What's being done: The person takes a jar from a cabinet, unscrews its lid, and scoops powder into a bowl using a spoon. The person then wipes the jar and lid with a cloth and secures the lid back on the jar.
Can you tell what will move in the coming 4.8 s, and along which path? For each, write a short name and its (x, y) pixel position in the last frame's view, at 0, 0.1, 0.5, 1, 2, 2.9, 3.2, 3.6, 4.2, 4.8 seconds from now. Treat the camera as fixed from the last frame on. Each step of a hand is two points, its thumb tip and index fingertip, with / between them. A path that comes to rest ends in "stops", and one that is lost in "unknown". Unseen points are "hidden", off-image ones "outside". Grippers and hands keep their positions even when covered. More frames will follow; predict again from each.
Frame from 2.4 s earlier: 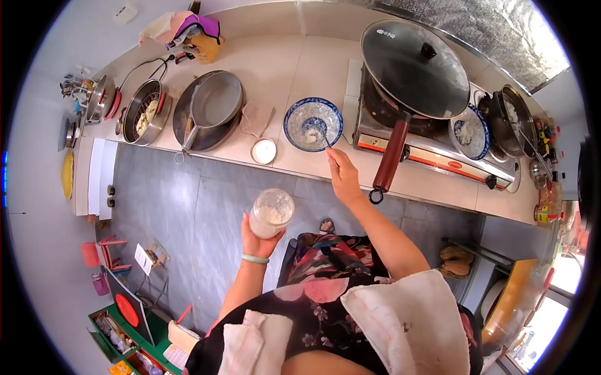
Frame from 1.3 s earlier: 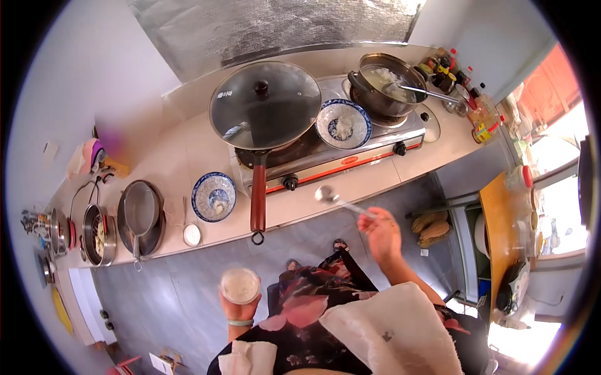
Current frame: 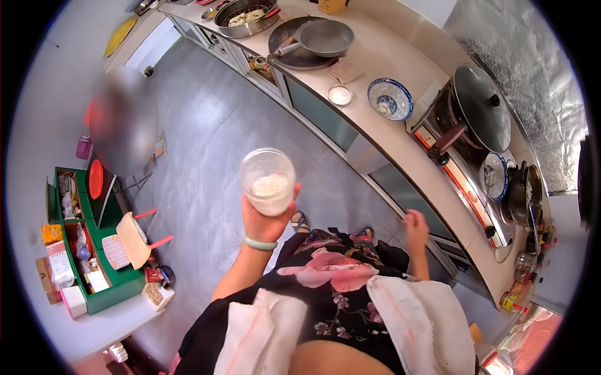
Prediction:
clear jar of white powder: (269, 182) (233, 179) (189, 190) (190, 133) (189, 83) (176, 66) (200, 61) (219, 69) (241, 42) (256, 36)
metal jar lid with white lining: (340, 95) (340, 95) (340, 95) (340, 96) (229, 33) (207, 39) (217, 30) (219, 31) (247, 23) (260, 16)
left hand: (246, 185)/(274, 172) (222, 183)/(249, 170) (187, 187)/(210, 171) (182, 130)/(207, 122) (185, 72)/(208, 71) (172, 63)/(187, 59) (191, 52)/(207, 53) (210, 55)/(225, 62) (230, 35)/(242, 40) (242, 31)/(251, 36)
right hand: (409, 216)/(410, 210) (371, 199)/(374, 192) (331, 126)/(348, 112) (331, 104)/(354, 89) (222, 49)/(243, 17) (198, 50)/(222, 26) (212, 29)/(233, 26) (216, 29)/(235, 27) (241, 24)/(259, 21) (253, 18)/(273, 13)

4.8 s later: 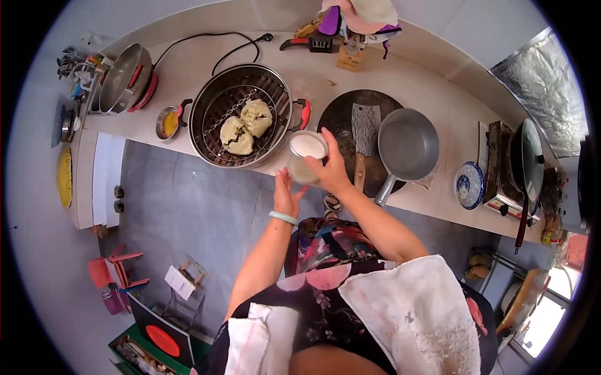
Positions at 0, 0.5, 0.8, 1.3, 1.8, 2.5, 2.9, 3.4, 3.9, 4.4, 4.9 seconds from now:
metal jar lid with white lining: (308, 145) (324, 210) (333, 228) (396, 241) (415, 236) (451, 232) (450, 234) (444, 229) (447, 229) (439, 221) (441, 222)
small white wiping cloth: (424, 181) (424, 181) (424, 181) (424, 181) (429, 181) (477, 243) (453, 231) (451, 240) (453, 237) (447, 240) (448, 210)
left hand: (277, 171)/(289, 166) (292, 224)/(304, 213) (313, 237)/(333, 213) (388, 253)/(396, 215) (413, 248)/(407, 211) (456, 244)/(445, 208) (456, 256)/(445, 209) (450, 239)/(441, 217) (452, 233)/(442, 212) (439, 221)/(433, 209) (442, 220)/(438, 209)
right hand: (306, 160)/(323, 130) (311, 243)/(352, 190) (323, 261)/(364, 209) (430, 200)/(434, 194) (429, 188)/(430, 190) (479, 239)/(478, 230) (453, 233)/(449, 223) (450, 243)/(450, 236) (456, 227)/(450, 222) (450, 241)/(445, 236) (450, 216)/(447, 206)

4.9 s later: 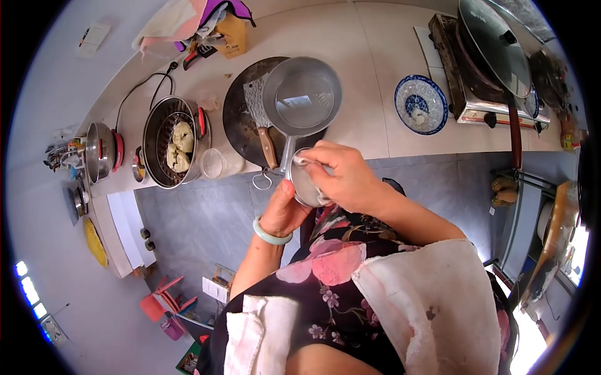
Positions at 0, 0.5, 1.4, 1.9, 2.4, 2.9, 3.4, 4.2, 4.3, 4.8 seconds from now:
metal jar lid with white lining: (308, 178) (307, 184) (292, 189) (299, 185) (300, 181) (300, 173) (301, 174) (300, 175) (304, 170) (302, 169)
small white wiping cloth: (305, 161) (323, 210) (281, 179) (308, 201) (368, 145) (309, 194) (319, 189) (335, 181) (319, 165) (297, 176)
left hand: (281, 181)/(316, 160) (272, 180)/(314, 163) (244, 172)/(299, 159) (267, 171)/(311, 161) (275, 171)/(307, 156) (284, 169)/(304, 149) (279, 164)/(305, 151) (269, 172)/(303, 145) (287, 176)/(307, 146) (270, 154)/(311, 147)
right hand: (310, 168)/(300, 158) (335, 203)/(321, 201) (295, 183)/(282, 177) (336, 204)/(327, 203) (330, 183)/(329, 178) (320, 193)/(314, 195) (328, 186)/(323, 183) (323, 159)/(313, 159) (318, 154)/(310, 154) (305, 171)/(291, 170)

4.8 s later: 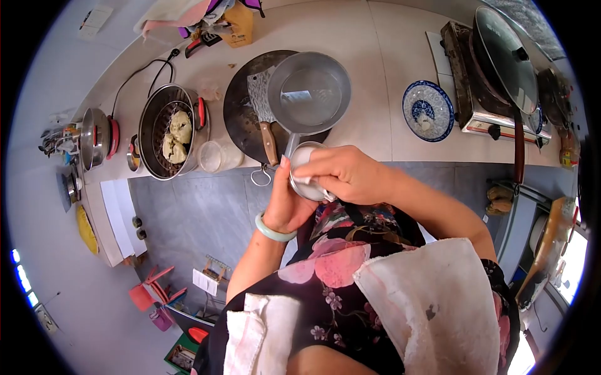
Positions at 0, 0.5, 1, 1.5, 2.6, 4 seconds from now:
metal jar lid with white lining: (309, 172) (310, 160) (312, 156) (306, 155) (313, 160) (324, 156)
small white wiping cloth: (306, 180) (356, 160) (329, 161) hidden (327, 169) (337, 145)
left hand: (276, 154)/(319, 149) (266, 142)/(315, 132) (295, 156)/(320, 140) (277, 135)/(325, 135) (276, 140)/(327, 140) (298, 133)/(337, 144)
right hand: (314, 175)/(299, 172) (344, 135)/(327, 132) (324, 141)/(312, 138) (321, 176)/(301, 159) (329, 157)/(315, 152) (358, 155)/(353, 152)

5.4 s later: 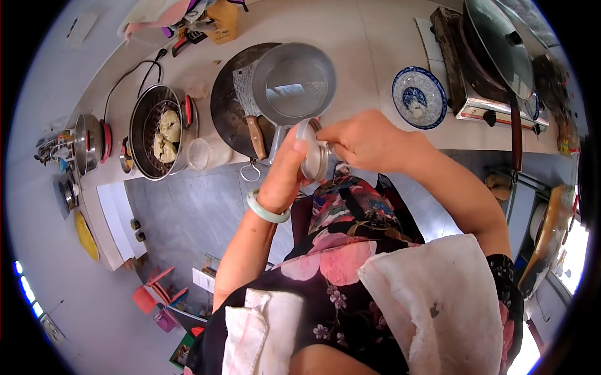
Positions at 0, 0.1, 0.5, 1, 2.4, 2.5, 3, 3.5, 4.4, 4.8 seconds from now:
metal jar lid with white lining: (313, 150) (311, 151) (305, 145) (257, 188) (182, 227) (181, 226) (182, 222) (179, 226) (202, 202) (225, 203)
small white wiping cloth: (334, 161) (335, 171) (349, 181) (363, 147) (357, 104) (358, 88) (372, 116) (357, 111) stops
left hand: (301, 137)/(319, 122) (305, 142)/(314, 125) (309, 153)/(296, 122) (215, 189)/(262, 158) (162, 235)/(181, 209) (161, 233)/(180, 208) (162, 228)/(185, 203) (162, 232)/(180, 210) (192, 195)/(217, 192) (218, 173)/(189, 154)
right hand: (335, 147)/(326, 143) (335, 155)/(326, 152) (323, 163)/(313, 165) (358, 124)/(355, 115) (374, 89)/(377, 85) (378, 81)/(381, 77) (387, 116)/(395, 108) (365, 96)/(367, 89) (198, 210)/(208, 182) (218, 210)/(236, 185)

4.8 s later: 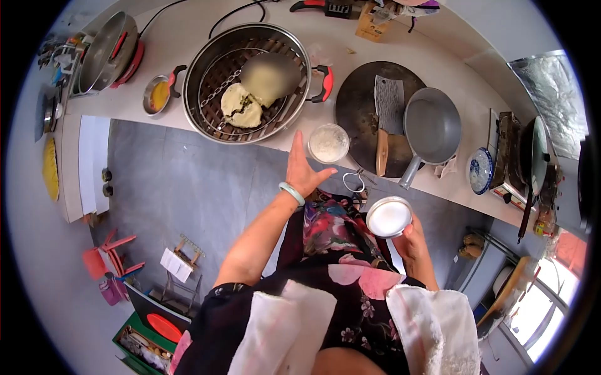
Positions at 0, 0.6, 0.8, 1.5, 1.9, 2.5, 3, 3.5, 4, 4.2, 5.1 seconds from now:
clear jar of white powder: (329, 143) (336, 150) (358, 176) (406, 225) (376, 229) (382, 237) (426, 227) (440, 225) (444, 215) (454, 211) (481, 227)
metal jar lid with white lining: (389, 217) (421, 227) (436, 229) (440, 220) (432, 217) (425, 207) (456, 189) hidden hidden hidden (509, 213)
small white wiping cloth: (446, 168) (446, 168) (446, 168) (446, 168) (446, 168) (446, 168) (446, 168) (446, 168) (462, 183) (477, 210) (497, 235)
left hand: (331, 171)/(299, 133) (346, 175)/(319, 126) (365, 208)/(337, 135) (415, 253)/(386, 180) (382, 258)/(346, 190) (388, 272)/(349, 198) (429, 262)/(402, 194) (443, 258)/(420, 194) (445, 246)/(428, 187) (457, 239)/(441, 182) (468, 253)/(477, 202)
right hand: (408, 226)/(389, 200) (441, 238)/(421, 211) (457, 242)/(435, 208) (460, 223)/(439, 199) (427, 225)/(430, 204) (417, 215)/(433, 202) (446, 193)/(465, 189) (456, 167)/(449, 171) (465, 183)/(464, 180) (486, 207)/(486, 197) (498, 216)/(495, 214)

